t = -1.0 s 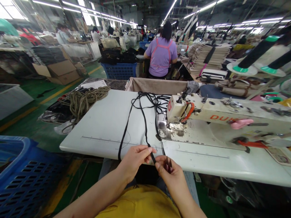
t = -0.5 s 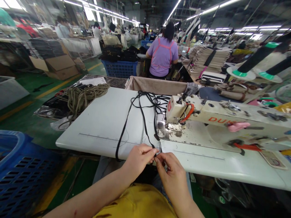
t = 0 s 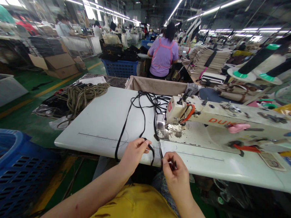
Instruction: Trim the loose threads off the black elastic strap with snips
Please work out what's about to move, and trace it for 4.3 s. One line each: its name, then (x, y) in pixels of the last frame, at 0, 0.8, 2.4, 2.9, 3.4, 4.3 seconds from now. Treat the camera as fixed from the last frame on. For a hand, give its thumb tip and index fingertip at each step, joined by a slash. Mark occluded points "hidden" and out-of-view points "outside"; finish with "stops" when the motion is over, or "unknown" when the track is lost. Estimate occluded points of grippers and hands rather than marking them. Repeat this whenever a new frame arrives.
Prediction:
black elastic strap: (149, 146) (149, 147) hidden (140, 138) (148, 146) (149, 147)
metal thread snips: (172, 165) (162, 163) hidden hidden (154, 160) (172, 176)
right hand: (164, 157)/(163, 162) (156, 160)/(156, 164) unknown

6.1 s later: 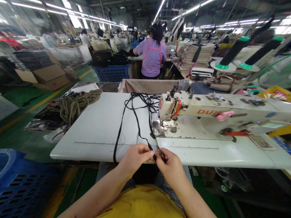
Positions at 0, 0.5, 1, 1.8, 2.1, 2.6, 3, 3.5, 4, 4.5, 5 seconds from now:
black elastic strap: (150, 147) (149, 147) (152, 145) (141, 144) (140, 148) (142, 135) (138, 132) (131, 146) (141, 151) (140, 148) (146, 148)
metal thread snips: (163, 156) (166, 156) (162, 160) (165, 158) (164, 165) (155, 158) (159, 164) (170, 160) (159, 162) (157, 158) (169, 158)
left hand: (155, 151)/(152, 156) (155, 148)/(151, 153) (158, 151)/(155, 155) (135, 129)/(134, 133) (140, 131)/(139, 135) (144, 135)/(144, 141) (143, 133)/(143, 140) (123, 118)/(122, 127) (139, 121)/(139, 128) (129, 124)/(131, 128) (140, 135)/(145, 137)
right hand: (157, 154)/(159, 161) (159, 152)/(157, 154) (160, 156)/(157, 157) (157, 157)/(159, 162) (157, 167)/(153, 174) (147, 159)/(146, 166) (149, 161)/(147, 169) (159, 162)/(159, 167) (146, 164)/(145, 150) (146, 158)/(141, 160) (154, 156)/(152, 156)

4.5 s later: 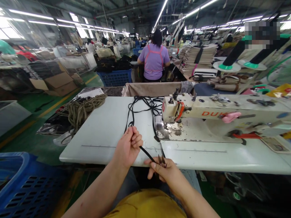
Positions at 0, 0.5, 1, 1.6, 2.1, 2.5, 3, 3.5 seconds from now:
black elastic strap: (145, 151) (150, 151) (147, 145) (146, 148) (153, 147) (154, 145) stops
metal thread snips: (162, 162) (174, 161) (185, 162) (206, 177) (190, 165) (177, 164) (173, 161) (178, 160)
left hand: (133, 127)/(135, 131) (144, 138)/(149, 139) (137, 132)/(136, 138) (126, 128)/(125, 131) (157, 145)/(156, 150) (164, 149)/(161, 155) (165, 150)/(163, 155) (164, 147)/(161, 153)
right hand: (150, 161)/(145, 164) (158, 159)/(157, 159) (171, 161)/(170, 165) (192, 177)/(196, 186) (174, 160)/(172, 161) (167, 157)/(163, 160) (166, 155)/(166, 161) (169, 154)/(166, 155)

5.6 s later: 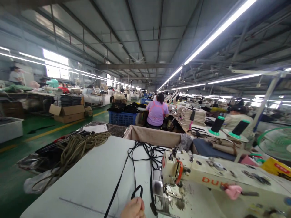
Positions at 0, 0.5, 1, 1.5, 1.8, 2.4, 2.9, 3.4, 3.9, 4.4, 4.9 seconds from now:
black elastic strap: (138, 189) (137, 180) (136, 202) (135, 217) outside outside outside outside outside outside (145, 215)
left hand: (146, 194)/(141, 207) (136, 174)/(134, 187) (134, 171)/(138, 174) (131, 177)/(130, 180) (128, 175)/(126, 179) outside/(150, 202) outside outside outside outside (141, 189)/(136, 194)

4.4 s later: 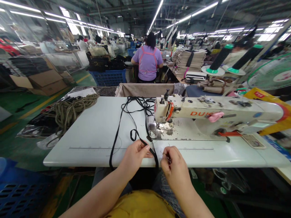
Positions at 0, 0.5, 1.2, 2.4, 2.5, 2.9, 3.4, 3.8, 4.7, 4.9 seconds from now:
black elastic strap: (148, 147) (142, 144) (142, 145) (141, 144) (141, 142) (122, 148) (145, 144) (143, 146) (147, 152) (147, 152)
metal thread snips: (168, 158) (172, 158) (170, 153) (167, 152) (166, 153) (165, 173) (155, 155) (159, 165) (160, 164) (156, 168)
left hand: (153, 145)/(150, 147) (135, 130)/(133, 134) (153, 146)/(157, 150) (147, 141)/(149, 149) (146, 140)/(148, 149) (119, 118)/(123, 125) (146, 133)/(147, 140) (141, 134)/(143, 141) (144, 138)/(143, 149) (144, 138)/(143, 149)
right hand: (166, 157)/(164, 156) (162, 154)/(163, 158) (158, 154)/(158, 160) (157, 152)/(159, 160) (156, 153)/(158, 160) (154, 170)/(156, 179) (145, 156)/(146, 148) (150, 157)/(148, 167) (153, 156)/(150, 155) (149, 161)/(145, 163)

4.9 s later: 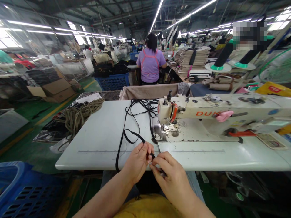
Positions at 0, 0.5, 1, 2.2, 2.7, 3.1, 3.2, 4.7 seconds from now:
black elastic strap: (152, 155) (153, 156) (146, 143) (148, 145) (144, 154) (139, 145) (138, 145) (144, 145)
metal thread snips: (162, 172) (168, 172) (160, 176) (175, 154) (170, 156) (163, 161) (163, 161) (169, 157)
left hand: (149, 141)/(149, 152) (150, 142)/(150, 153) (153, 143)/(154, 155) (159, 154)/(159, 149) (154, 148)/(155, 157) (147, 143)/(146, 151) (147, 143)/(146, 151) (147, 149)/(145, 153)
right hand: (154, 164)/(151, 166) (159, 162)/(155, 162) (162, 164)/(155, 157) (163, 153)/(165, 155) (158, 155)/(160, 157) (152, 160)/(155, 163) (152, 161)/(155, 162) (161, 159)/(161, 164)

